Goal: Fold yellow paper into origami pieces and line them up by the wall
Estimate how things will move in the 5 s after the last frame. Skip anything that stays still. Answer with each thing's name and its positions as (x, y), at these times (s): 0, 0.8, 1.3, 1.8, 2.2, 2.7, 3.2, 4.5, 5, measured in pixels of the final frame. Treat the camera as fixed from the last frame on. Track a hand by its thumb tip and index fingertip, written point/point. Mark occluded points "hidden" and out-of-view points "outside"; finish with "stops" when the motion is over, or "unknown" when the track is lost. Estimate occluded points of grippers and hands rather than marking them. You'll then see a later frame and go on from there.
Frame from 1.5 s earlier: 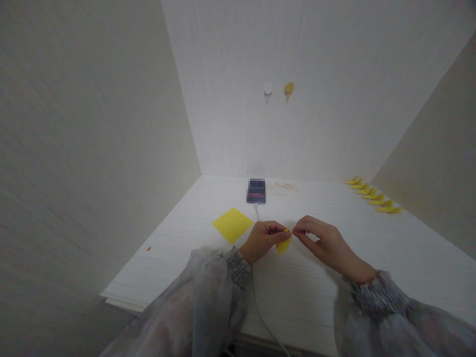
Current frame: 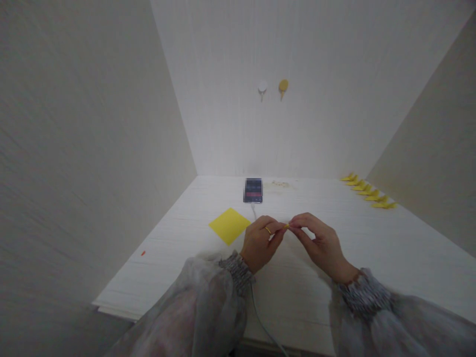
yellow origami crane: (286, 226) (285, 226) (282, 226) (280, 229) (278, 227) (279, 226) (279, 226) (277, 233) (279, 229)
left hand: (285, 231)/(288, 227) (284, 231)/(288, 229) (280, 231)/(284, 226) (278, 234)/(282, 231) (279, 233)/(282, 231) (281, 230)/(281, 232) (280, 229)/(280, 230) (280, 224)/(280, 223) (283, 228)/(278, 223)

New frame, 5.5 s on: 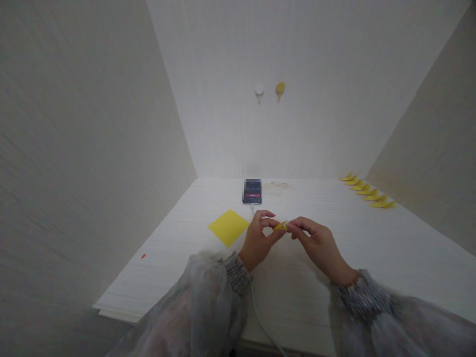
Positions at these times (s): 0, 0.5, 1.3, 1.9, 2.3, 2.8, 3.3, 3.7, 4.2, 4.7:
yellow origami crane: (280, 227) (281, 227) (284, 220) (285, 239) (279, 239) (284, 239) (286, 241) (284, 241) (284, 241) (284, 228)
left hand: (284, 229)/(280, 228) (284, 230)/(279, 227) (283, 227)/(278, 227) (284, 239)/(280, 243) (280, 233)/(280, 246) (283, 236)/(279, 247) (282, 236)/(278, 246) (278, 237)/(276, 245) (275, 237)/(275, 246) (275, 227)/(271, 236)
right hand: (291, 224)/(289, 231) (289, 226)/(288, 232) (293, 226)/(293, 231) (285, 228)/(287, 243) (283, 234)/(287, 248) (286, 233)/(287, 251) (288, 233)/(292, 253) (288, 233)/(296, 256) (287, 232)/(298, 260) (297, 215)/(294, 232)

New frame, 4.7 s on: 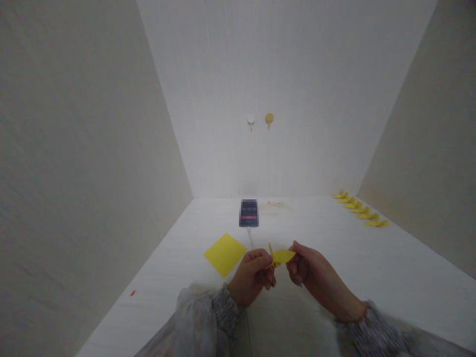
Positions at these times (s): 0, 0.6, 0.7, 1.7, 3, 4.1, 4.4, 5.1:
yellow origami crane: (280, 257) (283, 267) (282, 273) (279, 275) (279, 274) (270, 255) (267, 252) (279, 260)
left hand: (271, 256)/(268, 266) (268, 249)/(276, 262) (265, 244)/(277, 259) (280, 264)/(282, 269) (281, 268)/(281, 272) (269, 247)/(273, 254) (263, 242)/(269, 249) (268, 253)/(274, 247)
right hand: (292, 242)/(291, 261) (290, 249)/(301, 272) (288, 253)/(297, 270) (284, 263)/(274, 259) (284, 259)/(281, 265) (276, 260)/(271, 262) (271, 267)/(269, 269) (285, 265)/(288, 271)

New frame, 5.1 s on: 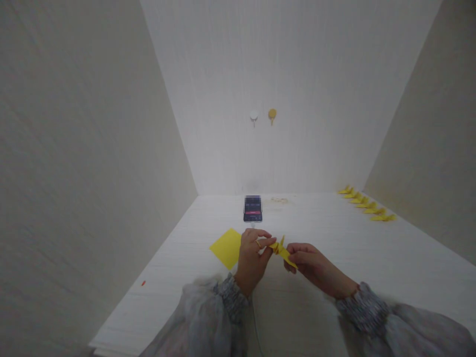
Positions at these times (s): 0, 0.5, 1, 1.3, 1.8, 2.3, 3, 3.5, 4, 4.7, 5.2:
yellow origami crane: (282, 252) (287, 258) (288, 265) (285, 260) (283, 261) (283, 263) (283, 262) (283, 261) (284, 262) (279, 256) (275, 242)
left hand: (271, 245)/(278, 240) (276, 258)/(276, 232) (287, 268)/(286, 256) (283, 261)/(279, 253) (282, 260)/(279, 254) (283, 259)/(284, 252) (282, 256)/(285, 254) (282, 258)/(285, 256) (283, 260)/(284, 257) (279, 253)/(280, 250) (275, 244)/(275, 235)
right hand: (288, 257)/(291, 262) (297, 261)/(301, 267) (289, 253)/(295, 264) (294, 244)/(288, 244) (293, 251)/(282, 243) (290, 253)/(280, 245) (289, 251)/(282, 250) (291, 250)/(288, 253) (294, 248)/(289, 250) (289, 246)/(284, 242) (278, 253)/(275, 255)

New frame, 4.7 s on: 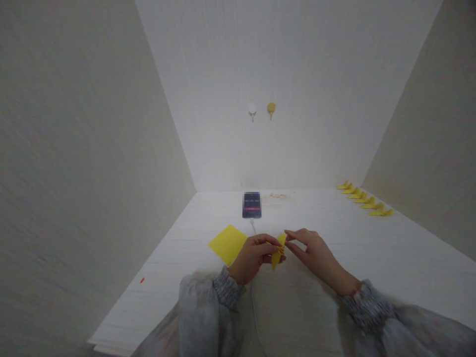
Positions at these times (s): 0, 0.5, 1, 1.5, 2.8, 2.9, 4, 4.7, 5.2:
yellow origami crane: (279, 251) (275, 236) (277, 239) (275, 238) (281, 247) (281, 247) (290, 246) (276, 229) (281, 233)
left hand: (279, 248)/(280, 245) (274, 239)/(274, 230) (278, 239)/(277, 235) (275, 237)/(274, 233) (282, 244)/(280, 240) (283, 245)/(280, 240) (267, 230)/(265, 226) (268, 230)/(264, 228) (275, 235)/(271, 234)
right hand: (289, 241)/(283, 237) (278, 247)/(274, 250) (279, 251)/(275, 254) (277, 255)/(276, 259) (289, 237)/(289, 240) (289, 237)/(290, 241) (293, 236)/(297, 243) (290, 237)/(293, 235) (288, 237)/(291, 242)

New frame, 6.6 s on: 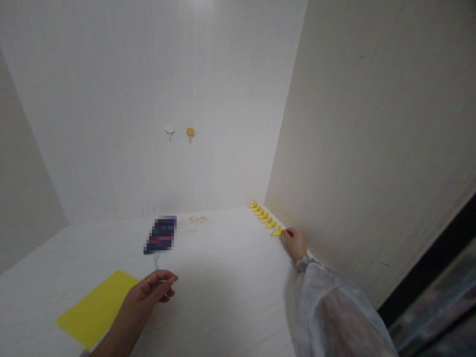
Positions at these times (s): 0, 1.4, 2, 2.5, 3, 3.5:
left hand: (174, 279)/(175, 279) (178, 280)/(179, 278) (179, 280)/(179, 279) (179, 280)/(179, 279) (178, 279)/(178, 278) (154, 292)/(156, 289)
right hand: (285, 231)/(283, 233) (282, 230)/(281, 231) (281, 230)/(281, 232) (280, 230)/(281, 233) (282, 229)/(283, 230) (200, 260)/(199, 262)

